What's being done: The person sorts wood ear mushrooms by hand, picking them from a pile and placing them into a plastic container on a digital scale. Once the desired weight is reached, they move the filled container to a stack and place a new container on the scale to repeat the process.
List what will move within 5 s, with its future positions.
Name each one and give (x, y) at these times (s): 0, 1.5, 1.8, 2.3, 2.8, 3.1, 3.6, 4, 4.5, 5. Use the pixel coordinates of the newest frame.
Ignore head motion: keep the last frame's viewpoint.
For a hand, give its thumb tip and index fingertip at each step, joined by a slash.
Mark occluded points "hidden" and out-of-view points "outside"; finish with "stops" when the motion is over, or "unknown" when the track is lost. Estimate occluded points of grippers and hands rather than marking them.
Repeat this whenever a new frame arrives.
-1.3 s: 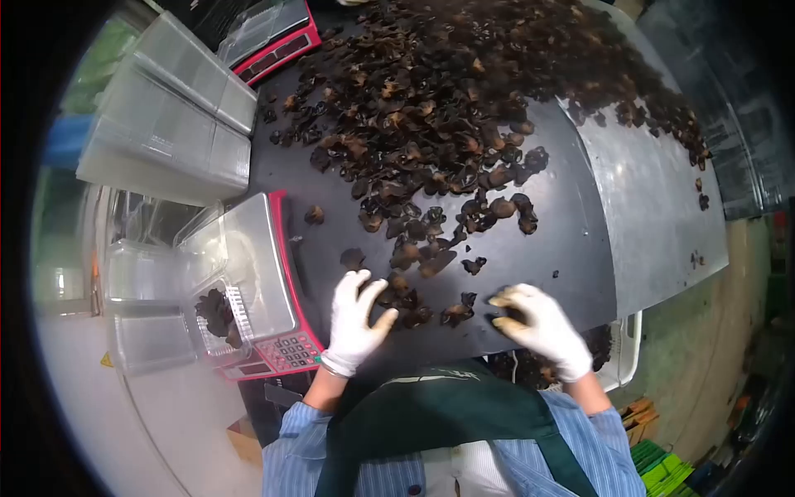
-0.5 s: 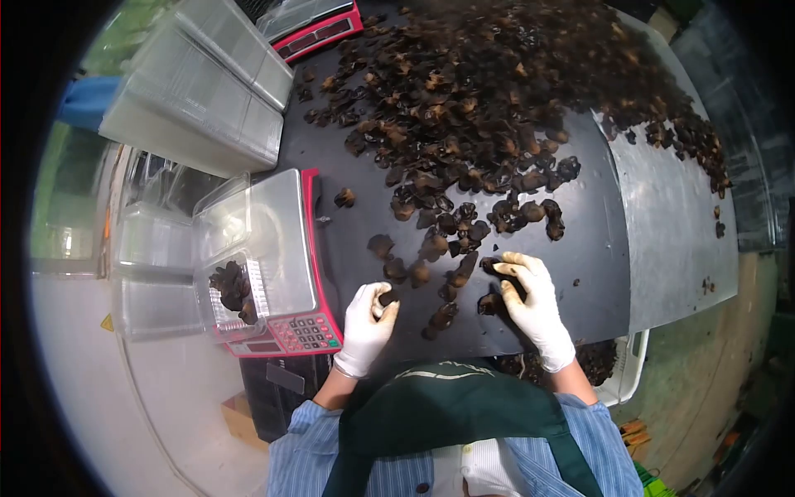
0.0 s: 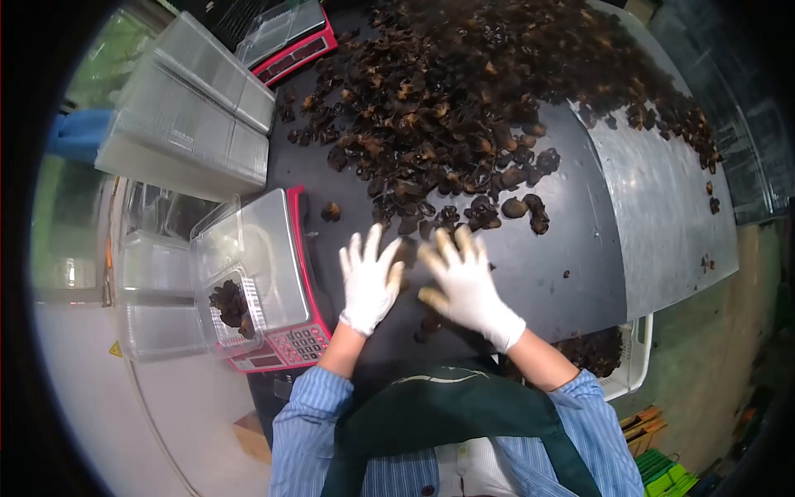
left hand: (396, 267)/(396, 242) (422, 241)/(426, 214) (360, 286)/(387, 270) (380, 240)/(383, 223) (391, 232)/(391, 210) (425, 229)/(421, 214) (465, 278)/(467, 259) (395, 276)/(392, 249) (412, 312)/(406, 288) (404, 280)/(394, 253)
right hand: (425, 293)/(427, 249) (444, 253)/(444, 213) (452, 299)/(442, 277) (488, 226)/(490, 219) (451, 242)/(448, 237) (492, 235)/(491, 234) (500, 259)/(504, 252) (599, 324)/(602, 324) (479, 302)/(481, 294) (610, 310)/(610, 300)

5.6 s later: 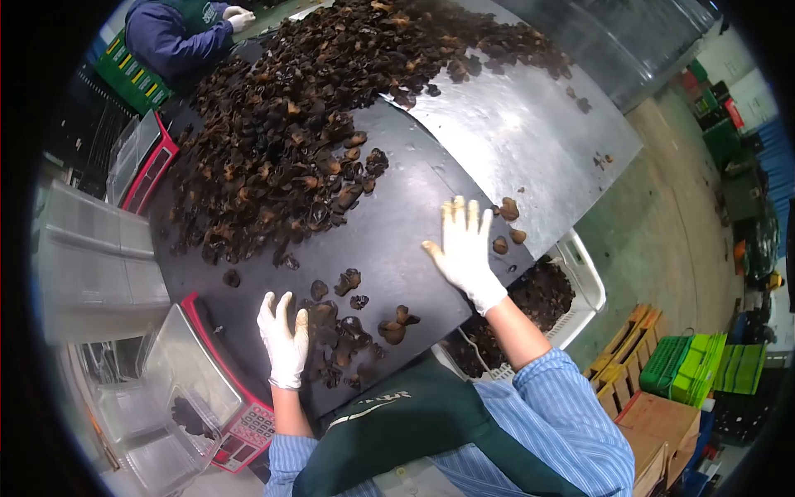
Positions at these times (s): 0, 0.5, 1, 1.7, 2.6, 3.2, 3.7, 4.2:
large handful of wood ear mushrooms: (342, 338) (342, 338) (342, 338) (328, 346) (375, 240) (361, 265) (281, 285) (190, 405)
few brown wood ear mushroom scraps: (508, 229) (532, 247) hidden hidden hidden hidden hidden hidden
left hand: (302, 314)/(286, 296) (288, 325)/(272, 308) (271, 342)/(254, 329) (353, 376)/(320, 341) (305, 310)/(292, 300) (170, 412)/(169, 394) (191, 396)/(167, 388) (165, 448)/(160, 417)
right hand: (426, 242)/(451, 204) (532, 245)/(540, 234) (529, 250)/(532, 238) (339, 351)/(292, 330) (379, 209)/(361, 209) (365, 242)/(341, 245) (259, 268)/(247, 272) (207, 437)/(169, 423)

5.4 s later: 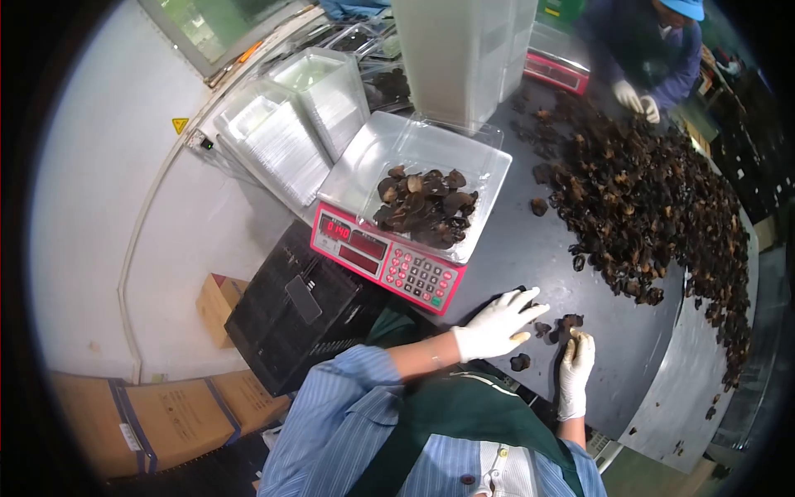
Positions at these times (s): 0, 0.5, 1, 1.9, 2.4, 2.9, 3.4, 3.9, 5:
clear plastic clamshell container: (425, 199) (425, 199) (425, 199) (425, 199) (436, 205) (430, 198) (430, 198) (422, 206) (359, 220)
large handful of wood ear mushrooms: (425, 206) (425, 206) (425, 206) (425, 206) (425, 206) (425, 206) (425, 206) (419, 210) (364, 221)
left hand: (527, 334)/(543, 307) (527, 322)/(537, 315) (400, 210)/(402, 197) (339, 180)/(338, 155) (398, 232)/(409, 188) (370, 191)/(375, 163) (361, 219)/(360, 197) (357, 236)/(362, 222) (316, 207)/(336, 161)
right hand: (570, 341)/(573, 333) (591, 342)/(588, 342) (501, 254)/(504, 244) (523, 255)/(529, 240) (506, 230)/(512, 221) (557, 271)/(565, 263) (512, 167)/(526, 158) (459, 249)/(474, 235) (439, 293)/(429, 281)

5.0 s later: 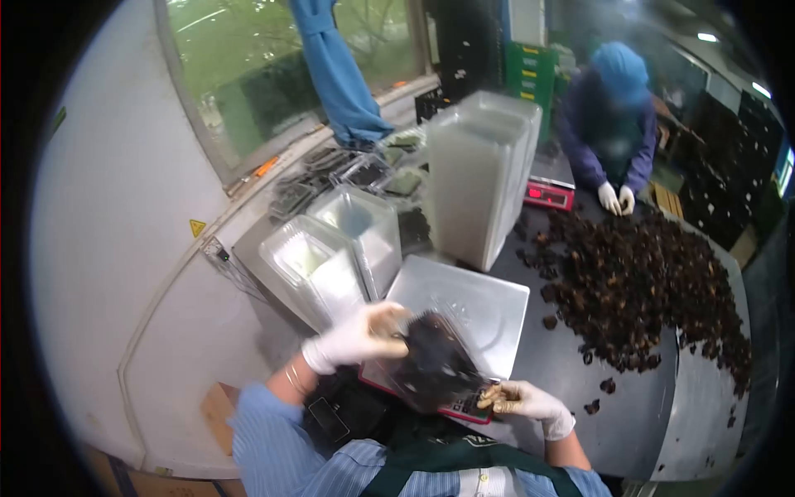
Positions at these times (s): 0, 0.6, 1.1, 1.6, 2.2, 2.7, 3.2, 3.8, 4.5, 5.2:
clear plastic clamshell container: hidden (308, 248) (332, 194) (432, 314) (440, 323) stops
small handful of wood ear mushrooms: (600, 396) (600, 396) (600, 396) (600, 396) (599, 392) (594, 397) (595, 387) (501, 331) (446, 333) (446, 333)
left hand: (402, 354)/(407, 312) (278, 234)/(277, 227) (295, 230)/(288, 223) (389, 328)/(390, 313) (531, 429)/(547, 407) (579, 342)/(572, 329) (588, 369)/(587, 368) (501, 337)/(495, 334) (394, 299)/(406, 285) (563, 358)/(560, 344)
right hand: (493, 406)/(482, 399) (521, 383)/(514, 379) (516, 381)/(506, 375) (536, 400)/(530, 394) (577, 400)/(607, 377) (590, 396)/(598, 393) (601, 384)/(601, 387) (502, 323)/(500, 324) (547, 355)/(543, 353) (631, 398)/(634, 393)

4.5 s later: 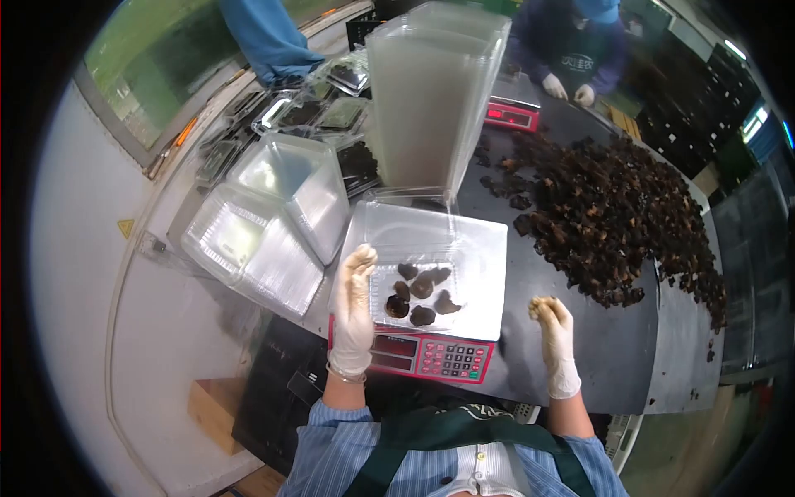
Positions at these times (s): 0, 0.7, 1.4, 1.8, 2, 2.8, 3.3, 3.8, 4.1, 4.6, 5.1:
left hand: (351, 275)/(363, 248) (553, 303)/(546, 286) (592, 349)/(599, 326) (593, 348)/(602, 326) (593, 350)/(601, 326) (572, 238)/(572, 217) (580, 245)/(574, 222) (571, 286)/(585, 279) (497, 196)/(491, 170) (482, 204)/(478, 191) (633, 359)/(645, 340)
right hand: (538, 304)/(533, 302) (618, 335)/(621, 330) (639, 307)/(644, 290) (652, 274)/(670, 264) (640, 243)/(653, 229) (614, 255)/(629, 233) (628, 268)/(640, 251) (609, 348)/(607, 335) (644, 334)/(647, 327) (641, 340)/(645, 335) (641, 339)/(643, 335)

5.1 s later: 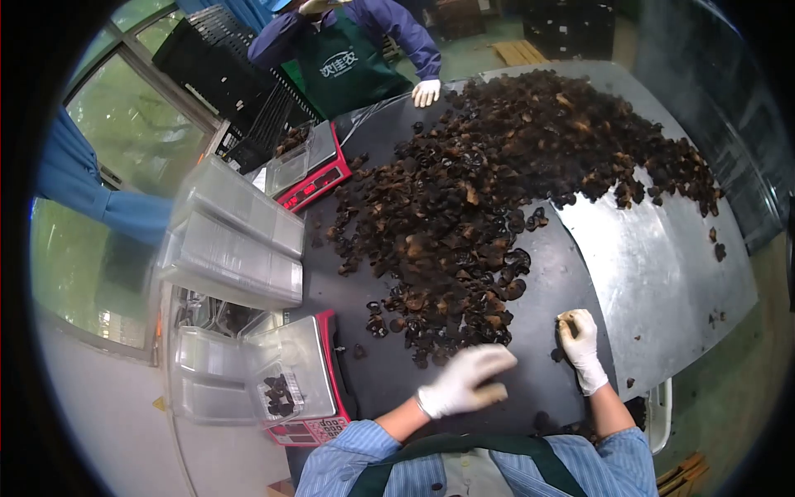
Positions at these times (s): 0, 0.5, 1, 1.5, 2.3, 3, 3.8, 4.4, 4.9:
left hand: (502, 391)/(512, 361) (441, 368)/(442, 341) (405, 412)/(396, 393) (388, 415)/(384, 398) (419, 385)/(408, 366) (398, 375)/(397, 371) (388, 384)/(393, 379) (429, 408)/(436, 400) (386, 403)/(391, 388)
right hand: (564, 325)/(562, 321) (464, 329)/(480, 291) (524, 380)/(521, 357) (476, 380)/(471, 367) (536, 412)/(529, 400) (550, 422)/(549, 410) (522, 429)/(519, 418) (492, 428)/(491, 413) (476, 411)/(473, 388)

